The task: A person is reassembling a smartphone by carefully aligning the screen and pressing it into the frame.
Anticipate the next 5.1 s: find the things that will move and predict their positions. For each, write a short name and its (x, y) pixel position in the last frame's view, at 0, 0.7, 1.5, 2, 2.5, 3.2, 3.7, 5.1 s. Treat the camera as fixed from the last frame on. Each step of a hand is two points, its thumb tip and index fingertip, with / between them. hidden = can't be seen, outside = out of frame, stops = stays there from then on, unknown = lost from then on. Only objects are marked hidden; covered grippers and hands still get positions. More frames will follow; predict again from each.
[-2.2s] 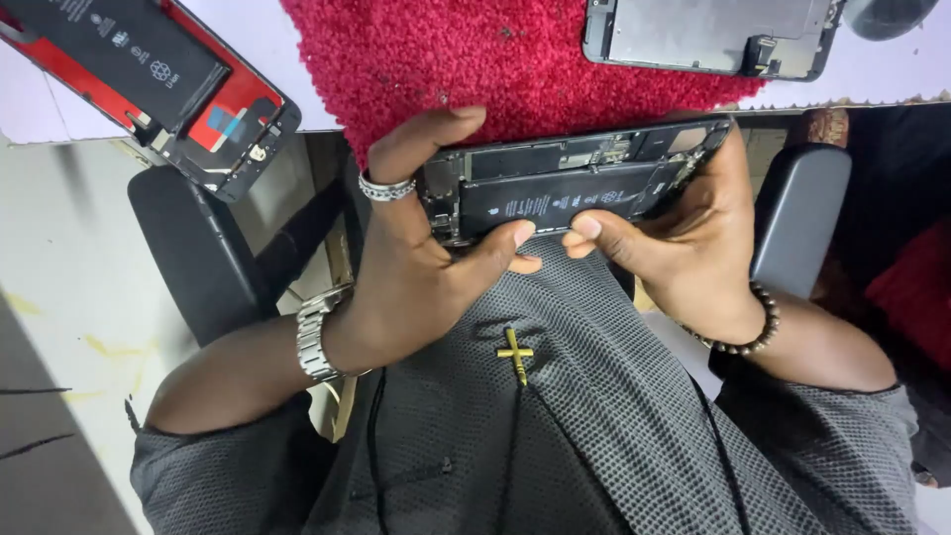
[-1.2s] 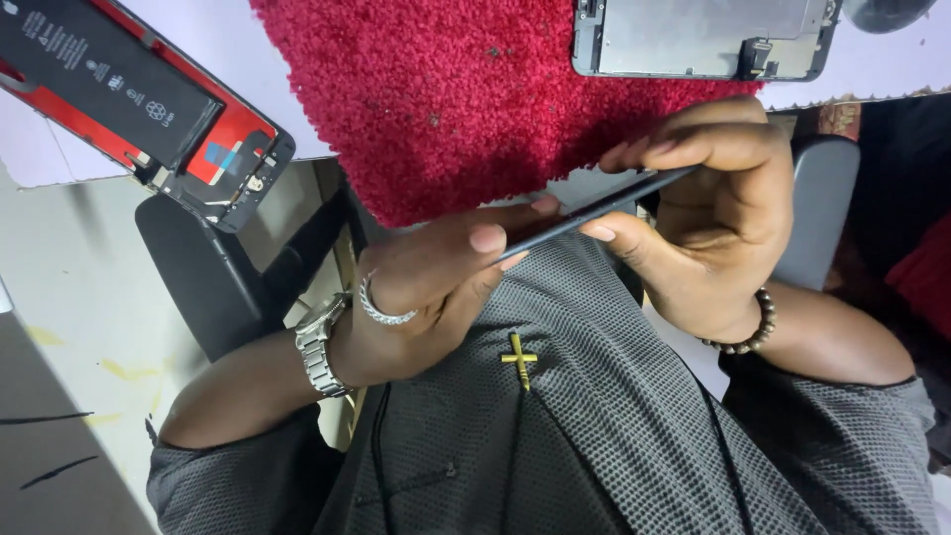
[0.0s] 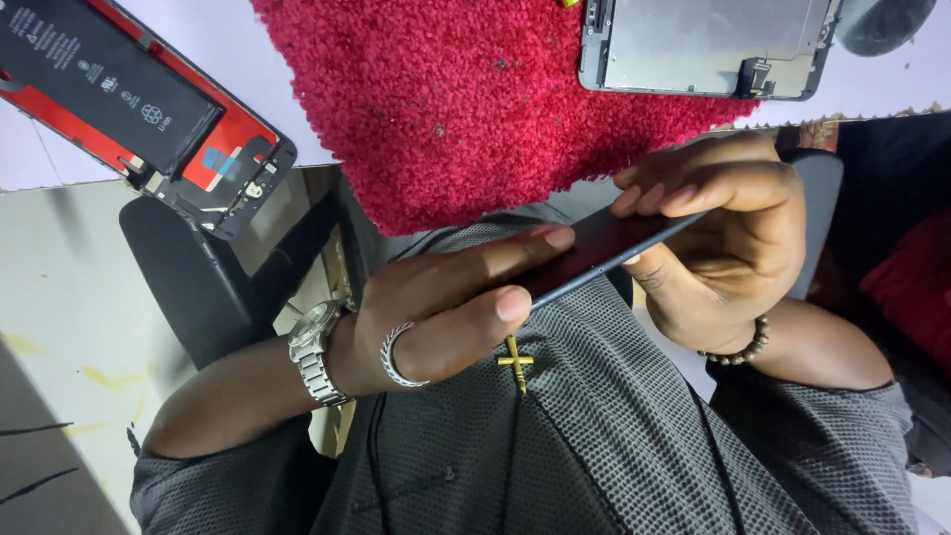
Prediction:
black phone body with battery: (591, 256) (556, 210) (504, 188) (451, 118) (425, 118) (452, 144) (313, 124) (496, 123)
left hand: (514, 306)/(517, 290) (507, 236)/(466, 169) (452, 207)/(414, 142) (327, 149)/(286, 82) (322, 159)/(260, 103) (445, 222)/(305, 77) (235, 161)/(382, 67) (466, 153)/(456, 116)
right hand: (634, 242)/(684, 207) (634, 182)/(644, 150) (582, 199)/(614, 162) (555, 178)/(598, 63) (511, 172)/(568, 79) (499, 212)/(569, 117) (531, 350)/(527, 308) unknown

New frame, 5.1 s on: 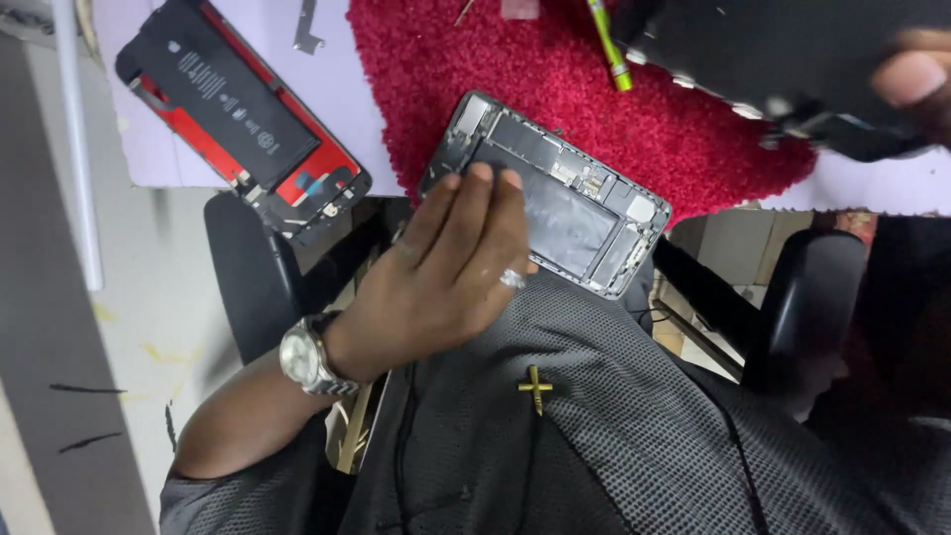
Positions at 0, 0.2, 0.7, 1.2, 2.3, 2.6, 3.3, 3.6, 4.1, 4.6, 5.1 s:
black phone body with battery: (544, 198) (545, 177) (510, 171) stops
phone screen with white sticker: hidden (726, 80) (726, 45) (561, 58) (547, 93) (542, 88) (530, 92) (536, 91) (528, 96) (521, 99) (517, 106)
left hand: (516, 222)/(512, 191) (524, 209)/(538, 194) (458, 128)/(443, 136) (456, 43)/(417, 34) (438, 70)/(454, 59) (434, 62)/(446, 54) (428, 59)/(450, 51) (423, 69)/(452, 51) (424, 83)/(446, 65) (419, 99)/(436, 78) (405, 75)/(430, 83)

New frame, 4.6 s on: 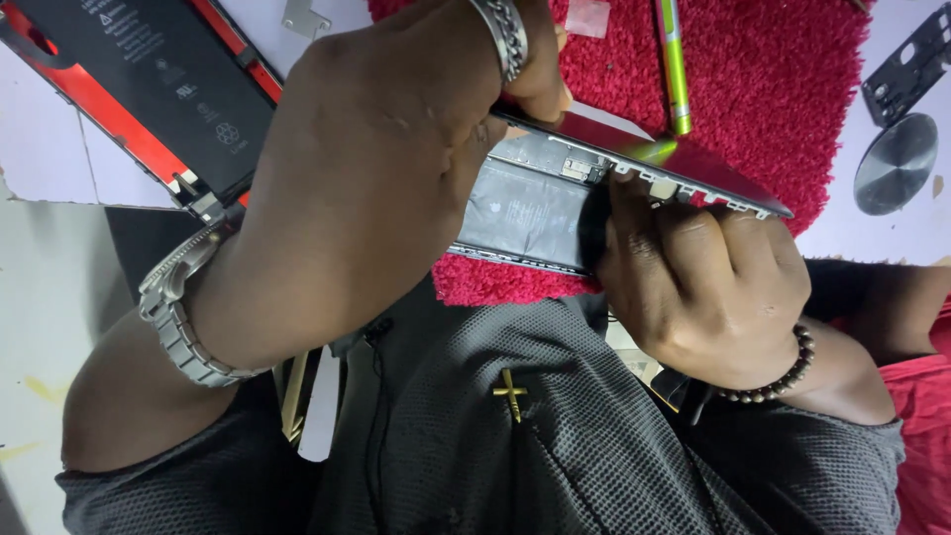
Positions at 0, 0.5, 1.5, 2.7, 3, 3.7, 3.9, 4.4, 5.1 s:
phone screen with white sticker: (617, 146) (611, 154) (650, 104) (655, 134) (651, 131) (623, 136) (623, 136) (621, 143) (616, 141)
left hand: (482, 120)/(534, 115) (475, 93)/(526, 121) (542, 67)/(511, 80) (457, 135)/(498, 119) (451, 135)/(485, 136) (486, 105)/(506, 123) (486, 104)/(509, 116) (483, 109)/(521, 103) (521, 92)/(493, 105)
right hand: (610, 210)/(620, 179) (610, 215)/(618, 200) (662, 165)/(667, 150) (645, 170)/(653, 189) (631, 192)/(635, 172) (633, 208)/(625, 179) (639, 203)/(627, 174) (634, 195)/(619, 171) (635, 208)/(626, 173)

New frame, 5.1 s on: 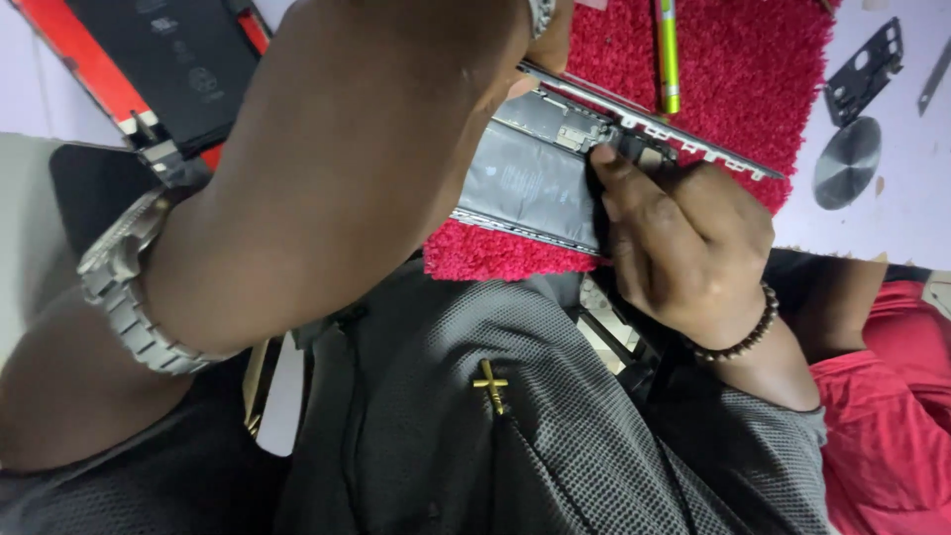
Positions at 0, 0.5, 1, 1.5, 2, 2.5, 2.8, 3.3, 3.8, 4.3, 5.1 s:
black phone body with battery: (547, 171) (547, 171) (527, 224) (510, 227) hidden hidden hidden hidden (603, 254) (599, 264) hidden
phone screen with white sticker: (617, 110) (589, 150) (555, 168) (531, 183) (530, 181) (522, 170) (520, 169) (519, 168) (622, 255) (632, 270) (697, 320)
left hand: (524, 55)/(495, 66) (460, 116)/(496, 119) (475, 177)/(548, 96) (428, 189)/(525, 68) (465, 185)/(539, 78) (445, 188)/(523, 74) (436, 184)/(522, 73) (439, 211)/(515, 74) (604, 245)/(656, 214) (619, 278)/(634, 248) (548, 222)/(818, 229)
right hand: (622, 191)/(614, 156) (689, 248)/(705, 204) (565, 245)/(637, 78) (567, 260)/(660, 108) (568, 263)/(653, 111) (549, 276)/(590, 157) (555, 294)/(595, 150) (550, 282)/(581, 187) (595, 293)/(629, 217) (693, 355)/(665, 274) (660, 400)/(680, 365)

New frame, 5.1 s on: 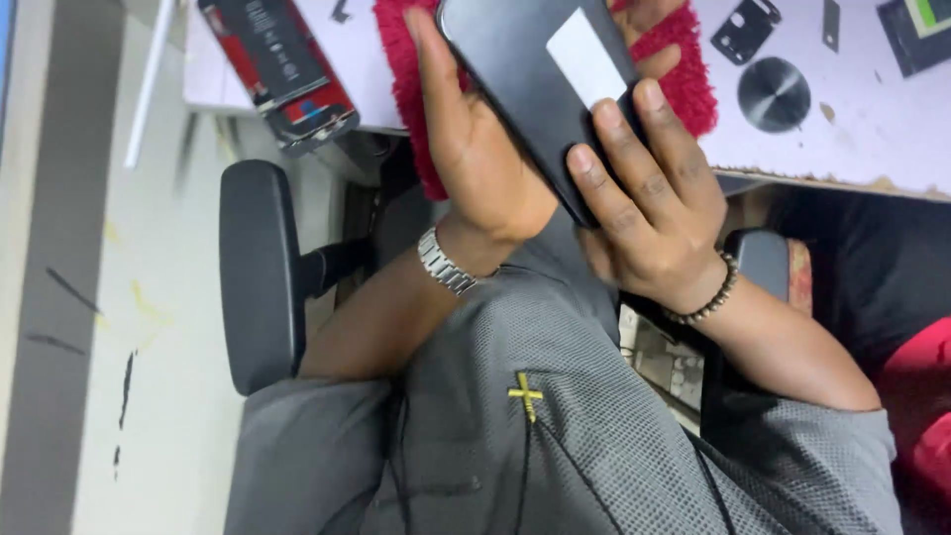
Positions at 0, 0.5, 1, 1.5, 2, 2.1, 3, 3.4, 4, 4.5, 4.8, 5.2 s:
black phone body with battery: hidden hidden hidden (509, 146) (557, 143) (556, 141) hidden hidden hidden hidden hidden (525, 110)
phone screen with white sticker: (547, 86) (497, 113) (504, 115) (515, 124) (556, 129) (556, 125) (533, 119) (543, 129) (540, 125) (544, 122) (537, 118) (514, 137)
left hand: (426, 28)/outside (373, 137)/outside (396, 139)/(501, 54) (413, 84)/(500, 44) (570, 125)/(551, 110) (557, 121)/(545, 113) (515, 186)/(485, 99) (532, 197)/(492, 105) (528, 184)/(523, 150) (531, 187)/(500, 111) (528, 192)/(515, 139) (494, 156)/(514, 93)
right hand: (589, 213)/(577, 157) (532, 229)/(525, 182) (519, 228)/(511, 182) (580, 190)/(564, 137) (613, 158)/(589, 122) (604, 162)/(587, 125) (572, 215)/(571, 146) (594, 227)/(577, 166) (581, 236)/(570, 169) (586, 219)/(572, 155) (563, 240)/(560, 150) (562, 258)/(606, 180)

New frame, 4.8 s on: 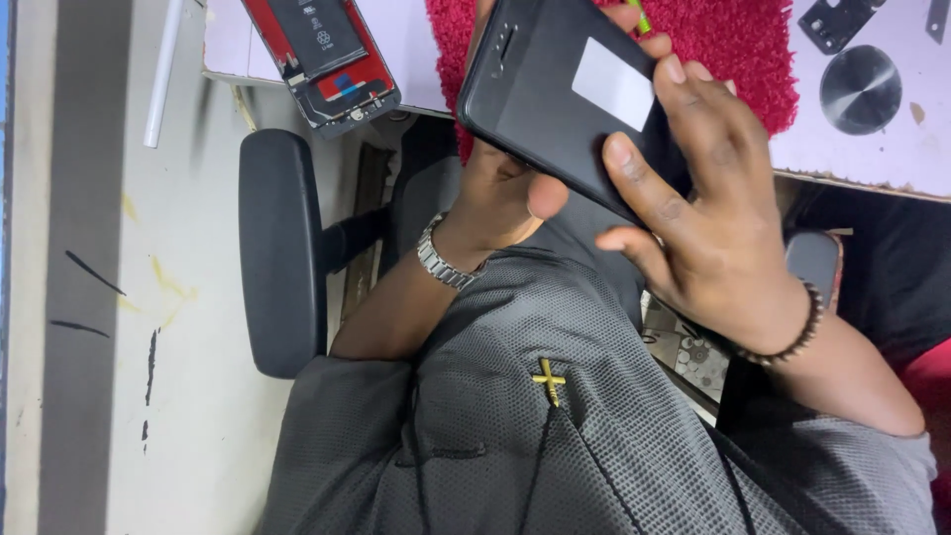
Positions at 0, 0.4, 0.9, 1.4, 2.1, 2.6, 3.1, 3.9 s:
black phone body with battery: hidden (569, 93) (594, 199) (604, 177) (616, 151) (608, 156) hidden hidden
phone screen with white sticker: (580, 101) (554, 123) (595, 179) (623, 142) (621, 131) (612, 134) (535, 106) (552, 124)
left hand: (559, 179)/(548, 119) (529, 144)/(554, 69) (590, 195)/(584, 169) (529, 212)/(571, 185) (595, 153)/(602, 134) (604, 164)/(594, 135) (473, 140)/(516, 109) (467, 78)/(610, 63)
right hand: (602, 244)/(609, 144) (598, 261)/(657, 181) (635, 236)/(668, 200) (715, 129)/(696, 102) (638, 166)/(652, 133) (644, 166)/(646, 139) (544, 259)/(563, 181) (549, 236)/(554, 183)

